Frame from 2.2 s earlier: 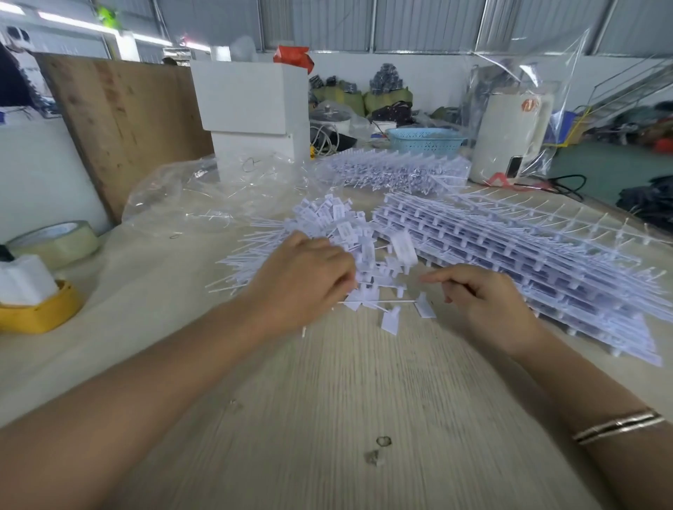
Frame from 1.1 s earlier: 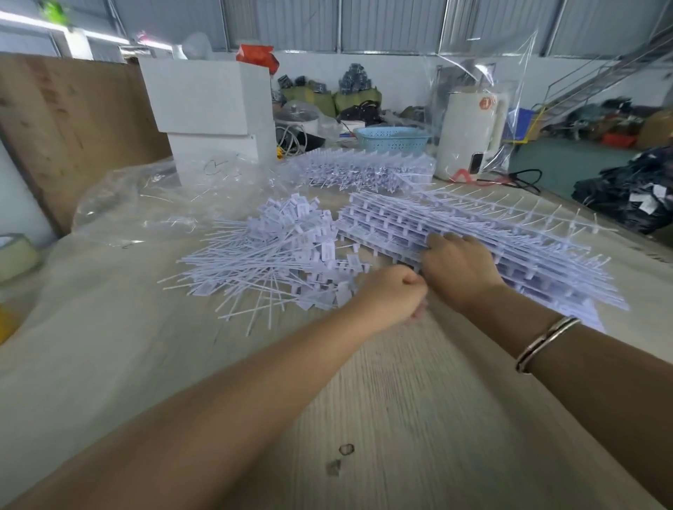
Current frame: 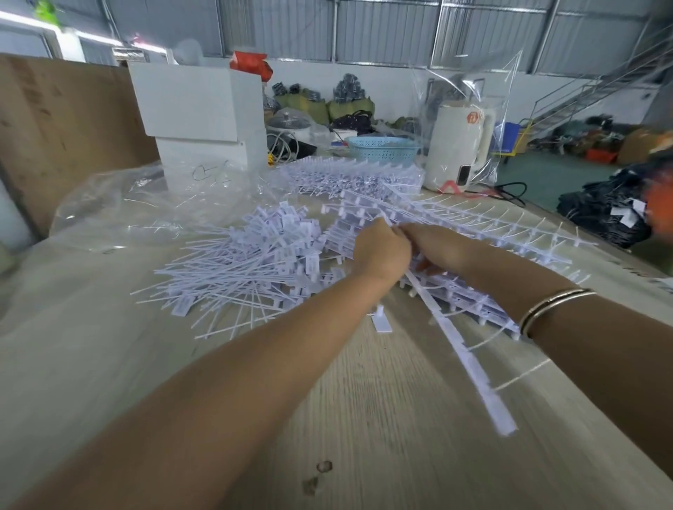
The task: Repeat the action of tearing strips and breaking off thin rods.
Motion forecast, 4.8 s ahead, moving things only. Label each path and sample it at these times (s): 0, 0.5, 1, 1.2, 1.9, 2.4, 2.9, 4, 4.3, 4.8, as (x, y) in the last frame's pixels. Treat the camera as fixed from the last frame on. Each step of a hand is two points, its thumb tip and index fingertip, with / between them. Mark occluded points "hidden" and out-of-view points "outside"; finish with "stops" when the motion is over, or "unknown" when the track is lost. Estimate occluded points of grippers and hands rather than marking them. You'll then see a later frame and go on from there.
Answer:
strip of white plastic seal ties: (426, 298) (268, 281) (173, 263) (190, 286) (187, 348) (188, 350) (168, 352) (158, 353) (162, 351) (146, 355)
white plastic seal tie: hidden hidden hidden hidden hidden hidden (399, 352) (374, 407) stops
white plastic seal tie: hidden hidden hidden hidden hidden hidden hidden (387, 361) (364, 306) (388, 295)
left hand: (388, 222)/(387, 233) (310, 192)/(322, 211) (259, 206)/(246, 238) (271, 260)/(250, 289) (347, 323)/(350, 301) (332, 335)/(332, 324) (327, 329)/(334, 319) (316, 319)/(322, 320) (321, 329)/(320, 323) (306, 328)/(315, 322)
right hand: (400, 234)/(399, 249) (395, 230)/(397, 249) (404, 216)/(387, 216) (360, 223)/(344, 220) (353, 291)/(339, 285) (340, 336)/(336, 324) (343, 313)/(341, 327) (333, 325)/(321, 307) (337, 318)/(328, 324) (365, 304)/(346, 299)

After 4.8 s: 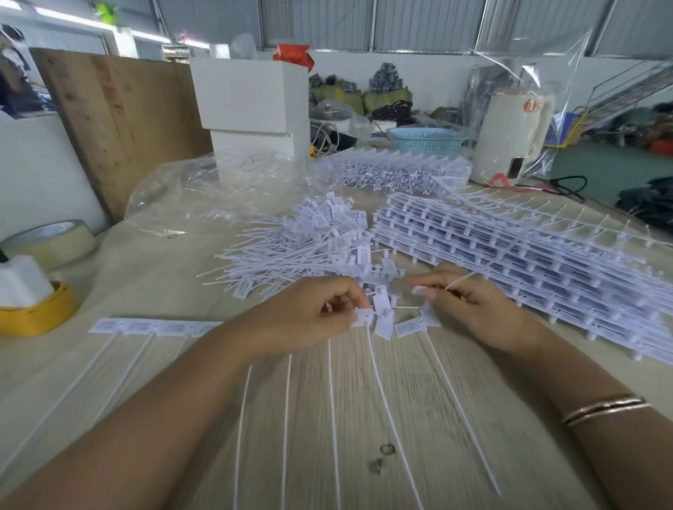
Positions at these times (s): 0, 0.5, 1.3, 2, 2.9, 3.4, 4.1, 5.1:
strip of white plastic seal ties: (219, 329) (235, 328) (226, 327) (226, 326) (222, 323) (240, 328) (250, 315) (260, 317)
white plastic seal tie: (450, 286) (446, 366) (467, 400) (467, 400) hidden hidden hidden hidden
white plastic seal tie: hidden hidden (445, 369) (430, 289) (475, 395) hidden hidden hidden
white plastic seal tie: hidden hidden hidden hidden hidden (417, 382) (417, 286) (465, 407)
left hand: (362, 315)/(373, 309) (361, 311)/(374, 286) (364, 317)/(372, 305) (376, 315)/(382, 303) (355, 304)/(368, 288) (379, 313)/(369, 294) (362, 312)/(372, 299) (377, 315)/(367, 295)
right hand: (420, 295)/(400, 289) (443, 312)/(414, 322) (388, 305)/(376, 293) (402, 291)/(391, 307) (432, 318)/(398, 306) (382, 307)/(367, 291) (394, 294)/(385, 307) (406, 313)/(376, 289)

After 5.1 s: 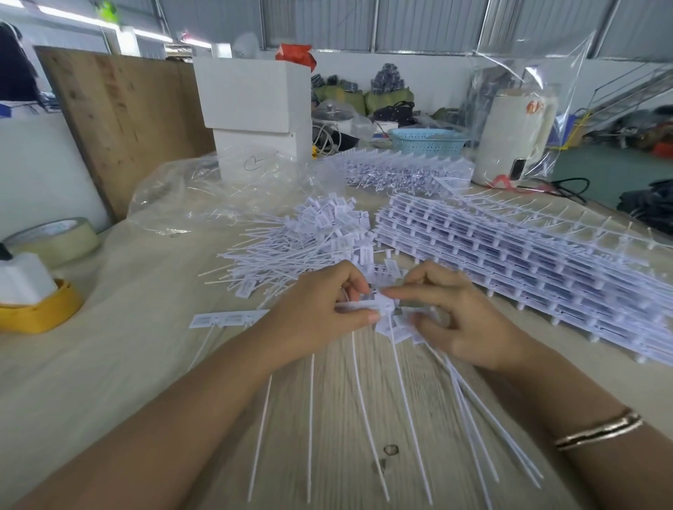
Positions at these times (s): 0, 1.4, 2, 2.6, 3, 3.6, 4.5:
strip of white plastic seal ties: (263, 317) (314, 322) (318, 313) (335, 312) (328, 313) (354, 310) (350, 308)
white plastic seal tie: hidden (451, 329) (456, 403) hidden hidden hidden hidden
white plastic seal tie: hidden hidden (413, 383) (422, 293) (439, 294) hidden hidden
left hand: (380, 315)/(370, 295) (374, 300)/(384, 288) (370, 308)/(380, 290) (373, 313)/(373, 305) (360, 297)/(363, 294) (362, 311)/(384, 291) (373, 316)/(373, 314)
right hand: (409, 313)/(380, 289) (434, 296)/(408, 273) (385, 321)/(367, 285) (395, 299)/(388, 307) (430, 296)/(412, 287) (409, 310)/(383, 278) (396, 306)/(382, 302)

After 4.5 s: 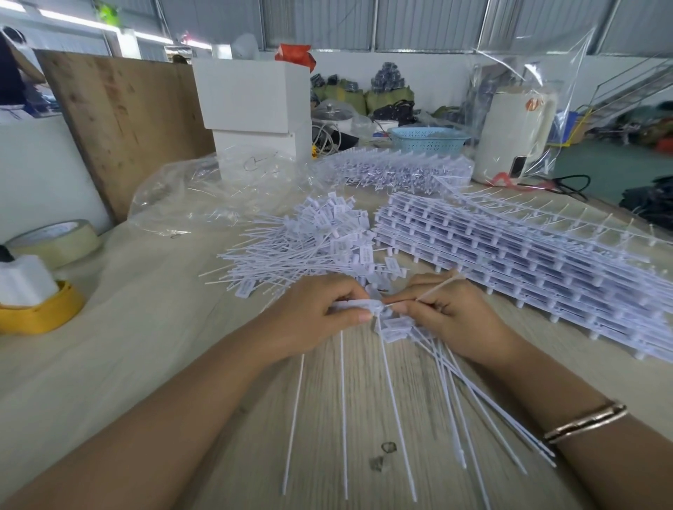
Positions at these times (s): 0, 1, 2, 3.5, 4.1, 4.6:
strip of white plastic seal ties: (347, 306) (347, 292) (363, 299) (375, 303) (374, 304) (382, 291)
white plastic seal tie: (426, 294) (454, 367) hidden hidden hidden hidden
white plastic seal tie: hidden hidden hidden (430, 364) (435, 292) (444, 321)
left hand: (371, 314)/(370, 312) (352, 293)/(367, 264) (369, 303)/(368, 301) (373, 304)/(387, 284) (374, 306)/(366, 305) (385, 293)/(387, 287)
right hand: (393, 304)/(379, 300) (438, 295)/(406, 279) (395, 297)/(382, 288) (385, 304)/(371, 288) (396, 295)/(384, 296) (431, 276)/(403, 262)

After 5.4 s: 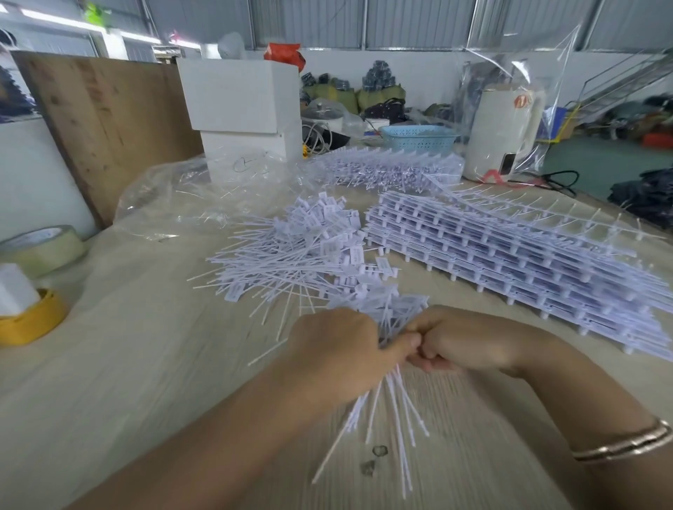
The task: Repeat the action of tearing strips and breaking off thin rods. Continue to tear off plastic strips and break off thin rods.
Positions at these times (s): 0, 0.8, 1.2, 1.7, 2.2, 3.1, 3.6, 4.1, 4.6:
strip of white plastic seal ties: hidden hidden hidden hidden hidden (380, 286) (239, 269) (280, 289) (241, 314)
bunch of white plastic seal ties: (387, 352) (336, 219) (314, 232) (314, 229) (314, 229) hidden hidden hidden hidden
left hand: (421, 340)/(353, 361) (328, 222)/(343, 220) (304, 241)/(307, 219) (401, 276)/(422, 267) (434, 270)/(445, 263) (371, 198)/(394, 205) (297, 234)/(283, 257) (322, 267)/(302, 293) (381, 288)/(363, 305)
right hand: (428, 352)/(425, 375) (467, 280)/(434, 274) (445, 287)/(414, 289) (440, 275)/(422, 271) (478, 233)/(470, 222) (464, 221)/(469, 231) (506, 202)/(476, 183) (413, 272)/(391, 251) (392, 299)/(380, 274)

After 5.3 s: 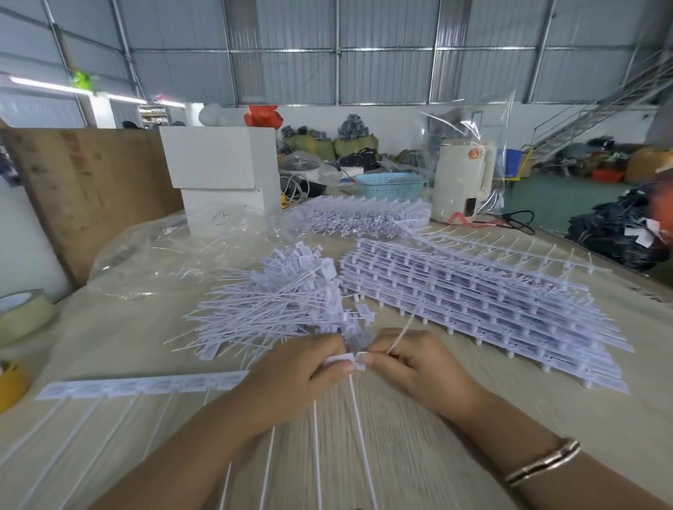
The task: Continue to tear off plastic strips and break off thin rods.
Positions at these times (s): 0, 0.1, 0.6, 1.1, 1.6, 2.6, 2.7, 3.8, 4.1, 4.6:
strip of white plastic seal ties: (205, 383) (205, 384) (196, 385) (200, 384) (213, 385) (206, 382) (206, 380) (229, 377) (239, 365) (229, 362)
white plastic seal tie: (395, 343) (396, 345) (396, 399) (389, 436) stops
white plastic seal tie: hidden hidden hidden hidden (392, 424) (377, 417) (419, 411) (407, 426) stops
white plastic seal tie: hidden hidden hidden hidden hidden hidden hidden (415, 387) (394, 341) (389, 403)
left hand: (357, 361)/(335, 374) (358, 362)/(334, 373) (333, 356)/(320, 370) (336, 359)/(349, 333) (347, 358)/(328, 378) (323, 360)/(326, 370) (326, 357)/(343, 352) (349, 362)/(330, 367) (352, 360)/(345, 369) (335, 345)/(330, 349)
right hand: (357, 358)/(355, 358) (361, 351)/(365, 363) (369, 350)/(344, 330) (360, 369)/(339, 340) (350, 360)/(338, 345) (365, 361)/(332, 338) (373, 368)/(333, 336) (353, 361)/(340, 346) (359, 346)/(347, 353) (363, 350)/(340, 329)

